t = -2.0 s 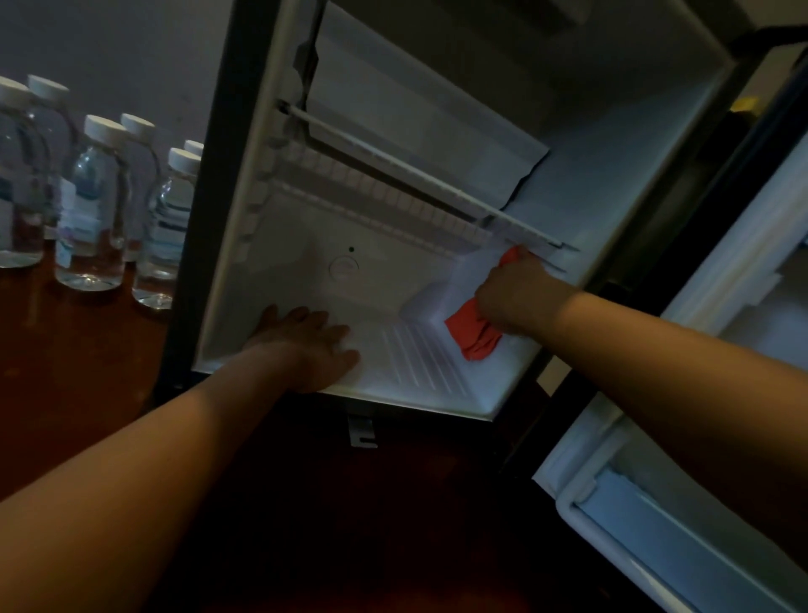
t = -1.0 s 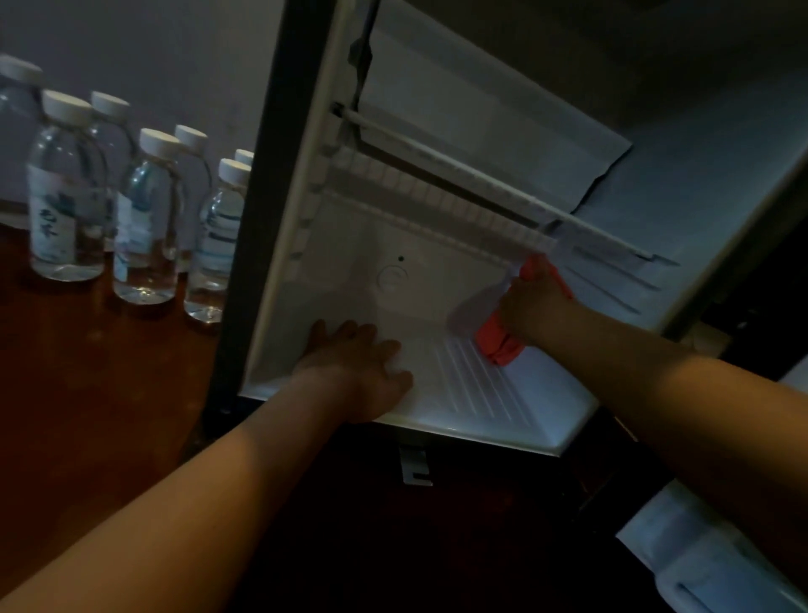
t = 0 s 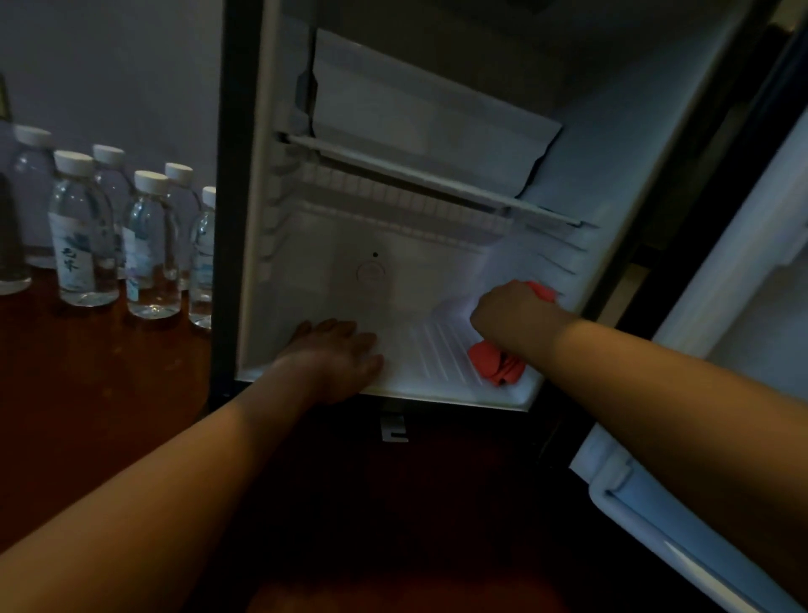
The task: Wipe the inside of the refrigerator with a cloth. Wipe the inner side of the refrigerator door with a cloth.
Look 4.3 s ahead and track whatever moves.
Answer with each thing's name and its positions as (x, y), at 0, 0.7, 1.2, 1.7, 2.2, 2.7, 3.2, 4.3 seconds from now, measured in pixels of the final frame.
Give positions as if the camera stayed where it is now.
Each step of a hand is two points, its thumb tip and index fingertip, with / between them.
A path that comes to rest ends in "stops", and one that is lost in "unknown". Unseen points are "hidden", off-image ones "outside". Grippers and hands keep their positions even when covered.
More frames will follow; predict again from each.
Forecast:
red cloth: (500, 356) (425, 345) (393, 350) (445, 324) (607, 182) outside outside outside
mini refrigerator door: (732, 354) (732, 354) (732, 354) (732, 354) (732, 354) (732, 354) outside outside
left hand: (384, 353)/(377, 330) (328, 420)/(346, 380) (330, 432)/(346, 379) (362, 311)/(375, 301) (514, 184)/(490, 216) outside/(728, 102) (795, 55)/outside outside
right hand: (494, 321)/(499, 320) (455, 345)/(427, 323) (415, 368)/(398, 335) (463, 311)/(452, 306) (627, 139)/(583, 178) outside outside outside

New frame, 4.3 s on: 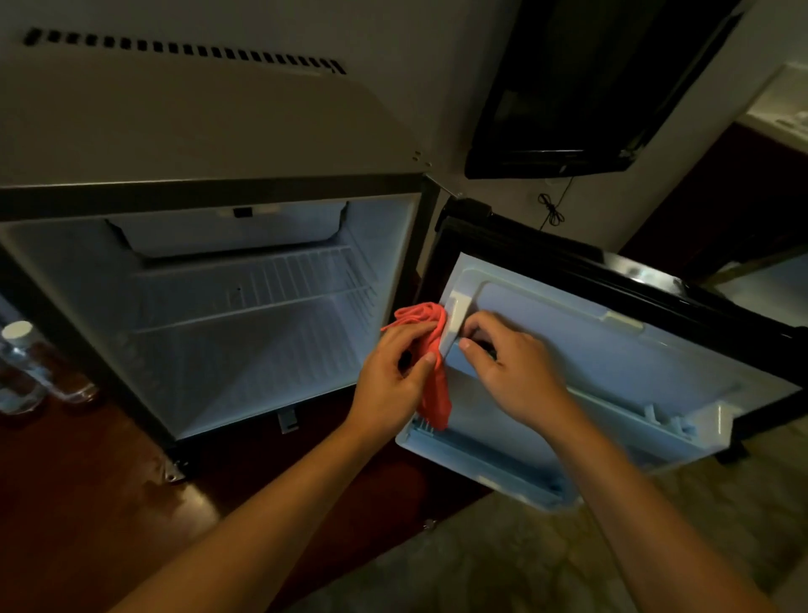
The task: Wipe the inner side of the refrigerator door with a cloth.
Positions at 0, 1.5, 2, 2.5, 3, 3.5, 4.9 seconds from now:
red cloth: (429, 356) (438, 346) (422, 374) (430, 353) (418, 369) (428, 343) (412, 374)
mini refrigerator door: (574, 373) (565, 378) (560, 373) (577, 377) (595, 381) (604, 378) (597, 376)
left hand: (433, 353)/(435, 320) (445, 353)/(446, 309) (420, 398)/(426, 344) (428, 367)/(436, 320) (419, 386)/(427, 350) (429, 358)/(440, 310) (410, 394)/(420, 352)

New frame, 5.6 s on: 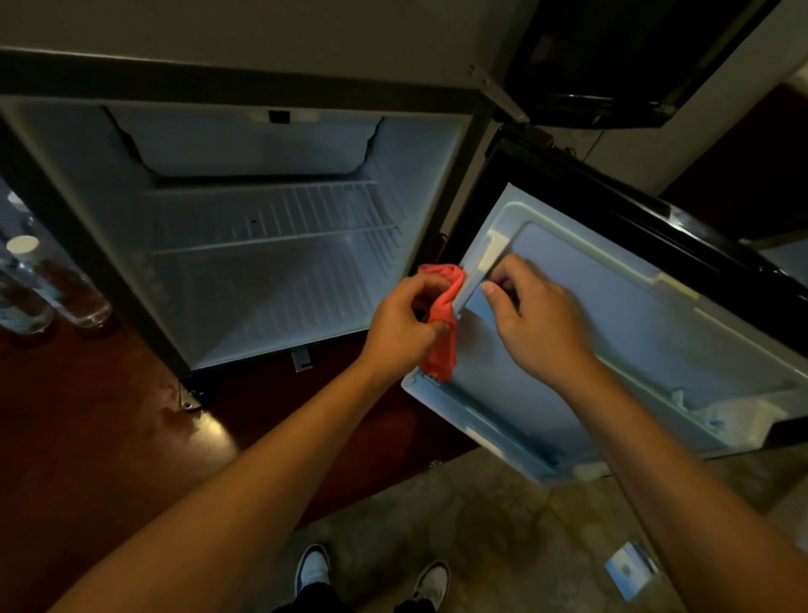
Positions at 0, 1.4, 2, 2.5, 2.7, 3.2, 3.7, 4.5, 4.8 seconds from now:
red cloth: (442, 313) (413, 350) (420, 338) (410, 348) (400, 362) (398, 368) (430, 317) (465, 295) (527, 314)
mini refrigerator door: (612, 335) (614, 333) (614, 335) (609, 334) (609, 332) (611, 330) (606, 339) (618, 352) (616, 358)
left hand: (447, 324)/(452, 291) (421, 348)/(425, 330) (424, 335)/(436, 317) (414, 346)/(420, 325) (401, 366)/(407, 345) (398, 370)/(407, 351) (436, 315)/(447, 291) (467, 289)/(496, 264) (498, 313)/(539, 274)
right hand: (485, 283)/(494, 293) (481, 283)/(487, 293) (481, 283)/(488, 294) (481, 283)/(487, 294) (481, 283)/(488, 294) (483, 284)/(489, 293) (482, 286)/(489, 293) (496, 289)/(483, 280) (533, 324)/(547, 252)

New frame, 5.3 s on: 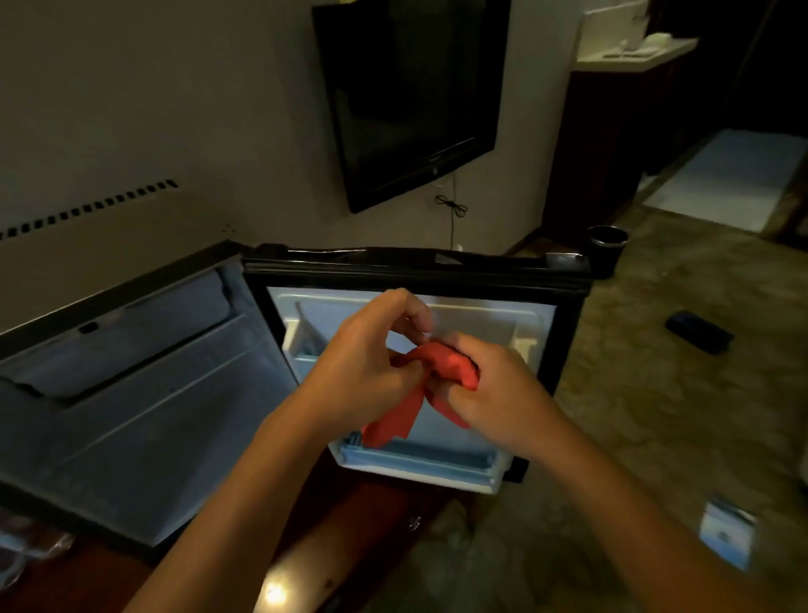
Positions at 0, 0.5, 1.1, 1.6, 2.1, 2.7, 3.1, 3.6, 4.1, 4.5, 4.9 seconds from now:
red cloth: (424, 382) (586, 367) (541, 377) (535, 409) (549, 350) (535, 409) (550, 350) (531, 425) (547, 350) (526, 437) (539, 405)
mini refrigerator door: (417, 360) (413, 361) (408, 358) (410, 353) (407, 352) (408, 343) stops
left hand: (418, 363)/(430, 331) (498, 388)/(496, 362) (509, 384)/(500, 369) (506, 379)/(501, 364) (499, 379)/(500, 366) (503, 371)/(499, 354) (502, 368)/(496, 353) (504, 367)/(497, 348) (502, 367)/(494, 351) (503, 365)/(495, 348) (509, 363)/(500, 347)
right hand: (426, 378)/(415, 340) (612, 358)/(616, 337) (532, 382)/(542, 356) (523, 407)/(536, 387) (540, 336)/(550, 320) (528, 398)/(537, 384) (536, 338)/(552, 320) (525, 412)/(531, 403) (535, 336)/(545, 323) (518, 423)/(521, 418) (533, 393)/(542, 379)

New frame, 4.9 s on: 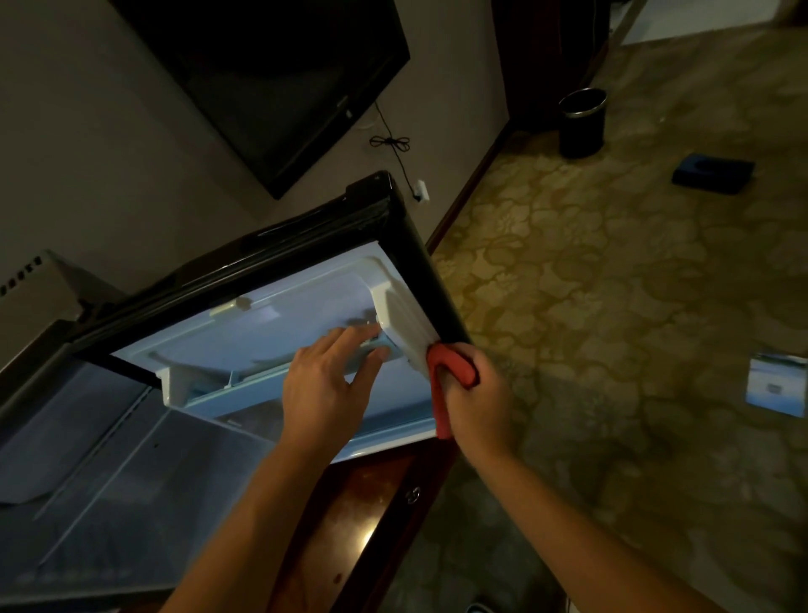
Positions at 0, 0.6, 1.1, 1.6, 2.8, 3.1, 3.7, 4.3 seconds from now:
red cloth: (447, 374) (456, 381) (476, 410) (424, 322) (456, 373) (410, 295) (294, 278) (321, 263)
mini refrigerator door: (284, 350) (288, 342) (294, 338) (289, 337) (287, 336) (288, 340) (274, 347) (270, 340)
left hand: (383, 348)/(376, 329) (383, 341)/(377, 321) (385, 340)/(379, 319) (384, 334)/(378, 317) (384, 331)/(379, 314) (384, 330)/(381, 308) (221, 238)/(233, 200) (224, 244)/(237, 199)
right hand: (438, 362)/(443, 344) (455, 368)/(449, 362) (476, 404)/(464, 390) (410, 313)/(411, 294) (448, 361)/(445, 355) (395, 292)/(398, 268) (275, 279)/(297, 246) (311, 255)/(334, 236)

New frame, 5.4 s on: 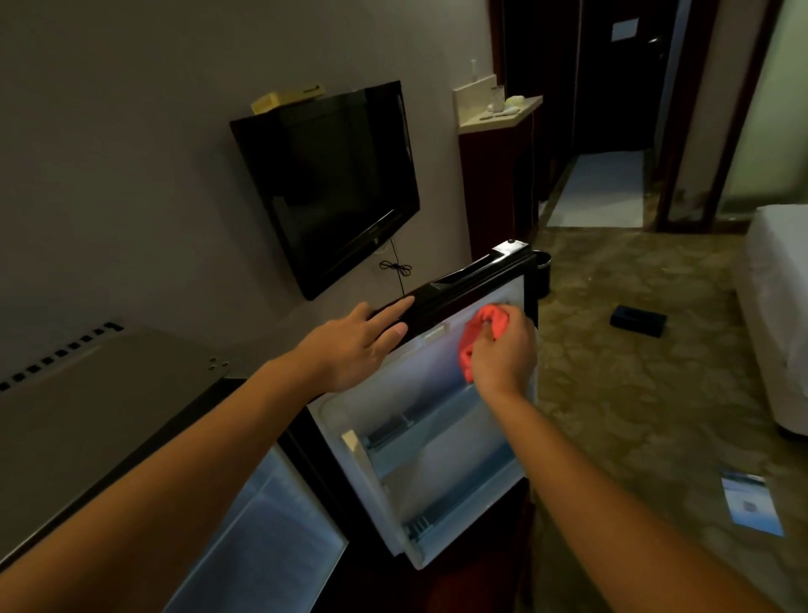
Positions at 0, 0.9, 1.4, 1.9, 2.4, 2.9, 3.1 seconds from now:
red cloth: (481, 334) (432, 353) (421, 366) (376, 396) (459, 337) (438, 354) (381, 392)
right hand: (488, 322)/(493, 309) (430, 350)/(437, 328) (433, 346)/(430, 345) (355, 400)/(377, 376) (456, 333)/(462, 326) (441, 341)/(449, 332) (384, 386)/(400, 360)

